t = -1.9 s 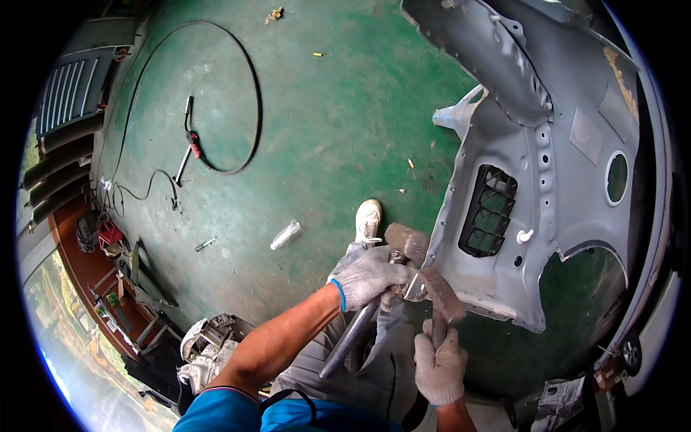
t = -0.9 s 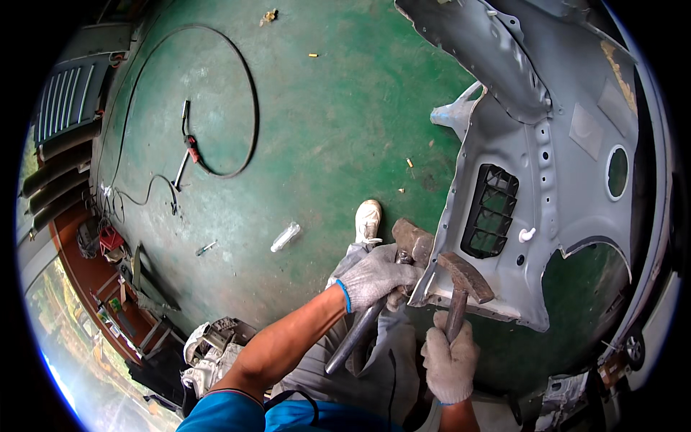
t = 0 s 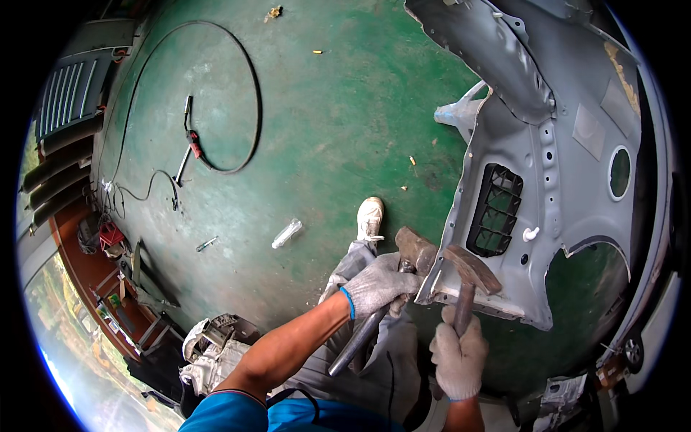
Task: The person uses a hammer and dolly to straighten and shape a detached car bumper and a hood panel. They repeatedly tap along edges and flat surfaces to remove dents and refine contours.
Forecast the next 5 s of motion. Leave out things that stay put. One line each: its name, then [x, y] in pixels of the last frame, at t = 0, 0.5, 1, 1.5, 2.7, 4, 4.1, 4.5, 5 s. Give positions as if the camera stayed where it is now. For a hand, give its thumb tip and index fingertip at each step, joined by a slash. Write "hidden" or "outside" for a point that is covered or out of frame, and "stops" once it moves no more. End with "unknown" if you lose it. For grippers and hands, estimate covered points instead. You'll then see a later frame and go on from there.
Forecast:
small sledgehammer with block head: [406, 266] [399, 262] [408, 260] [411, 259] [419, 238] [420, 224] [420, 221] [415, 217] [430, 203]
body hammer with tapered peen: [466, 294] [447, 307] [541, 375] [465, 296] [473, 274] [473, 258] [477, 257] [482, 268] [538, 244]
left hand: [417, 283]/[413, 289] [413, 278]/[410, 279] [426, 274]/[413, 279] [430, 271]/[419, 274] [435, 253]/[426, 256] [438, 237]/[429, 239] [440, 237]/[430, 239] [436, 229]/[427, 233] [449, 215]/[439, 220]
right hand: [443, 330]/[447, 318] [424, 333]/[431, 329] [464, 349]/[472, 334] [441, 331]/[445, 321] [452, 310]/[457, 306] [447, 291]/[451, 288] [452, 293]/[456, 290] [456, 299]/[461, 291] [524, 276]/[526, 265]

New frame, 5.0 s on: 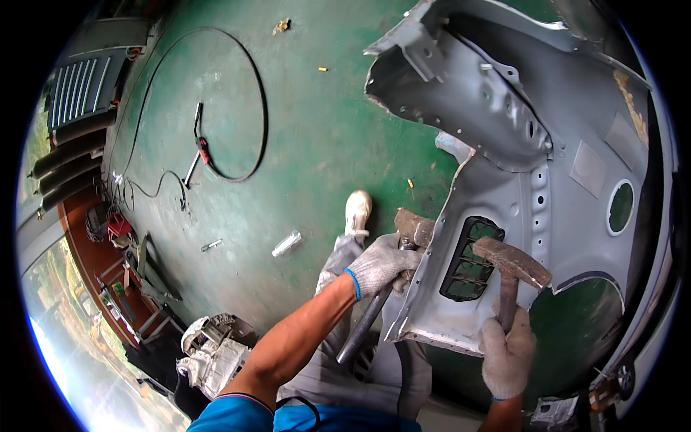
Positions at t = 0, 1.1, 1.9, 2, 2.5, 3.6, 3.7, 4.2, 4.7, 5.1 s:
small sledgehammer with block head: [407, 244] [389, 250] [389, 231] [388, 230] [389, 227] [396, 218] [391, 216] [380, 246] [378, 242] [380, 261]
body hammer with tapered peen: [509, 292] [501, 315] [455, 277] [469, 276] [452, 265] [483, 255] [453, 244] [441, 290] [428, 277] [440, 297]
left hand: [423, 257]/[414, 260] [410, 265]/[399, 269] [408, 250]/[401, 251] [408, 248]/[402, 250] [408, 248]/[400, 248] [416, 237]/[407, 242] [414, 234]/[406, 239] [398, 262]/[386, 262] [388, 256]/[384, 255] [399, 277]/[393, 277]
right hand: [488, 322]/[493, 310] [438, 330]/[445, 317] [426, 311]/[429, 304] [435, 309]/[439, 300] [423, 294]/[418, 299] [445, 276]/[437, 281] [424, 269]/[420, 280] [417, 313]/[408, 321] [413, 299]/[401, 307] [414, 324]/[411, 330]

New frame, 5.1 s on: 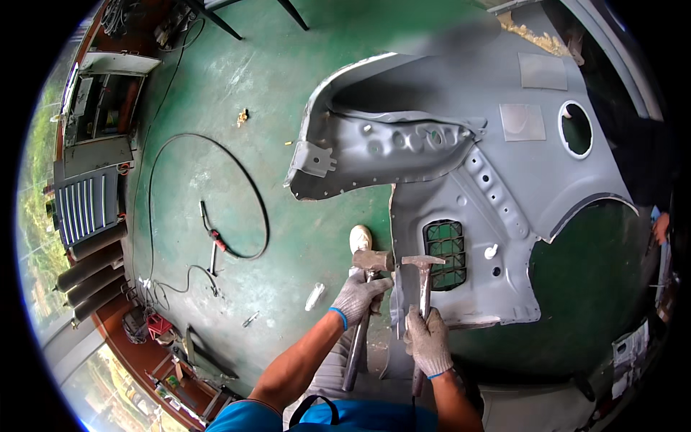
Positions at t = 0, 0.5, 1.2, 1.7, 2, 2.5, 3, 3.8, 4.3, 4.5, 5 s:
small sledgehammer with block head: [369, 275] [369, 277] [366, 283] [367, 279] [367, 283] [372, 293] [373, 292] [376, 302] [376, 306] stops
body hammer with tapered peen: [424, 285] [420, 293] [418, 293] [425, 286] [422, 294] [487, 299] [450, 290] [427, 311] stops
left hand: [388, 282]/[385, 284] [388, 286]/[383, 288] [386, 289]/[381, 293] [387, 284]/[382, 286] [385, 290]/[382, 292] [390, 301]/[386, 303] [391, 300]/[387, 301] [393, 309]/[390, 314] stops
right hand: [410, 313]/[411, 320] [414, 318]/[415, 321] [403, 324]/[407, 328] [411, 316]/[411, 319] [407, 324]/[408, 330] [453, 327]/[452, 321] [430, 322]/[429, 325] [420, 343]/[421, 345] [414, 342]/[417, 351] [421, 341]/[422, 349] [424, 344]/[423, 346]

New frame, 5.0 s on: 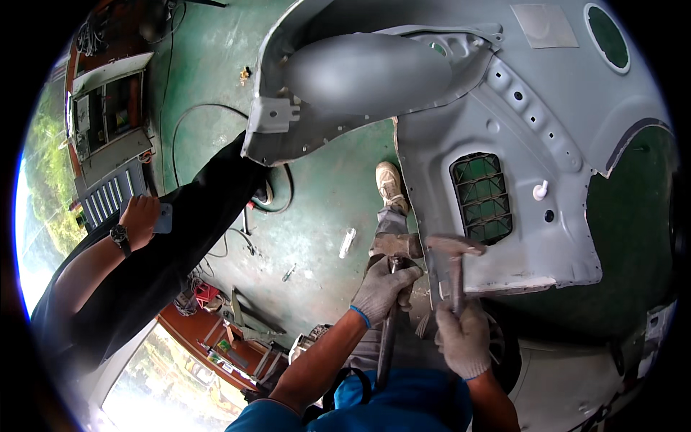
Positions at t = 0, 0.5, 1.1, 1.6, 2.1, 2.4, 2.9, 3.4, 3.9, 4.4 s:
small sledgehammer with block head: [395, 262] [397, 260] [387, 247] [391, 249] [406, 278] [404, 277] [399, 276] [400, 271] [400, 266] [398, 258]
body hammer with tapered peen: [456, 274] [466, 267] [453, 247] [446, 263] [465, 287] [463, 287] [459, 286] [459, 281] [477, 282] [476, 262]
left hand: [416, 267]/[413, 274] [418, 265]/[414, 273] [411, 250]/[406, 256] [413, 254]/[408, 260] [425, 286]/[421, 288] [424, 284]/[419, 288] [419, 282]/[413, 287] [419, 276]/[416, 282] [421, 270]/[419, 277] [419, 263]/[415, 273]
right hand: [445, 311]/[446, 312] [444, 302]/[444, 306] [442, 283]/[441, 291] [438, 294]/[442, 309] [445, 322]/[448, 327] [444, 322]/[443, 324] [443, 324]/[448, 324] [446, 317]/[450, 314] [445, 320]/[448, 316] [461, 300]/[454, 313]

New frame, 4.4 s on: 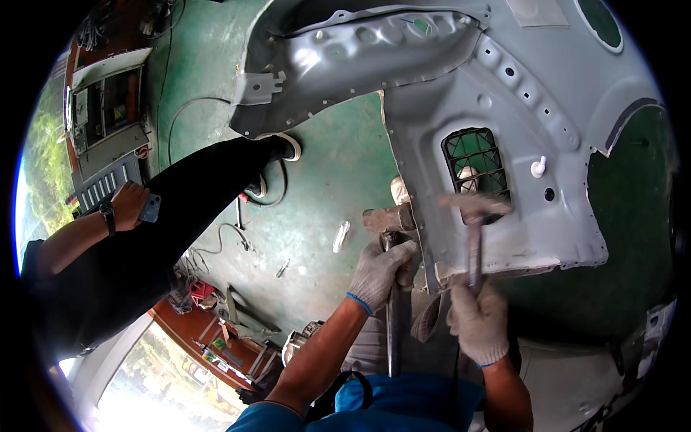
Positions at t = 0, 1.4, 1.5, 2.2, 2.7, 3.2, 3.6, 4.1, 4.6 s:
small sledgehammer with block head: [390, 239] [394, 258] [395, 265] [398, 278] [399, 279] [404, 291] [401, 287] [412, 299] [418, 302]
body hammer with tapered peen: [474, 240] [472, 255] [484, 261] [453, 287] [450, 290] [474, 290] [457, 293] [525, 296] [469, 303]
left hand: [412, 243]/[408, 255] [414, 262]/[411, 271] [416, 271]/[412, 277] [419, 282]/[415, 286] [418, 288]/[413, 288] [425, 299]/[420, 301] [420, 298]/[416, 301] [431, 305]/[429, 307] [437, 308]/[433, 312]
right hand: [459, 281]/[451, 297] [455, 299]/[455, 300] [460, 304]/[459, 303] [440, 323]/[444, 327] [444, 328]/[446, 324] [456, 330]/[455, 332] [440, 331]/[440, 334] [493, 334]/[486, 330] [453, 341]/[451, 347]

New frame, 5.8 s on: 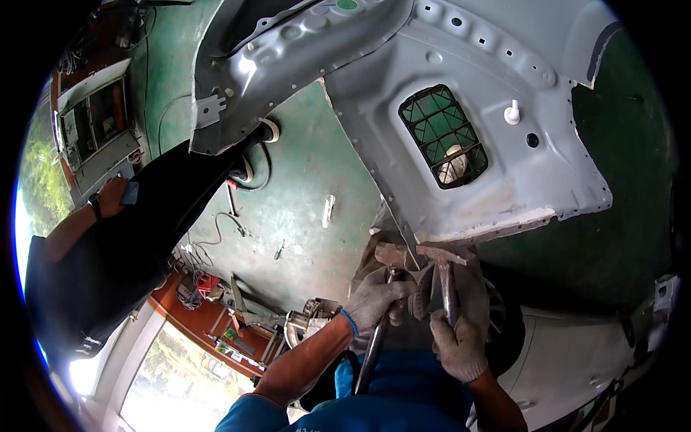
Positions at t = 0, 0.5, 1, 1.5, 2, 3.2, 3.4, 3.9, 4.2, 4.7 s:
small sledgehammer with block head: [393, 274] [396, 278] [398, 278] [399, 275] [402, 274] [370, 233] [368, 224] [361, 208] [360, 204] [353, 182]
body hammer with tapered peen: [447, 281] [449, 295] [458, 297] [460, 294] [489, 286] [434, 235] [432, 228] [422, 213] [429, 206] [421, 176]
left hand: [410, 283]/[408, 285] [415, 292]/[411, 289] [415, 290]/[414, 291] [417, 286]/[416, 286] [419, 287]/[418, 287] [394, 238]/[393, 245] [392, 225]/[391, 232] [387, 210]/[386, 217] [383, 204]/[382, 212] [375, 183]/[372, 191]
right hand: [432, 321]/[436, 325] [435, 331]/[440, 333] [442, 334]/[441, 330] [447, 334]/[446, 334] [460, 330]/[457, 328] [427, 288]/[429, 289] [422, 275]/[425, 276] [419, 266]/[422, 276] [419, 261]/[423, 266] [412, 229]/[420, 241]

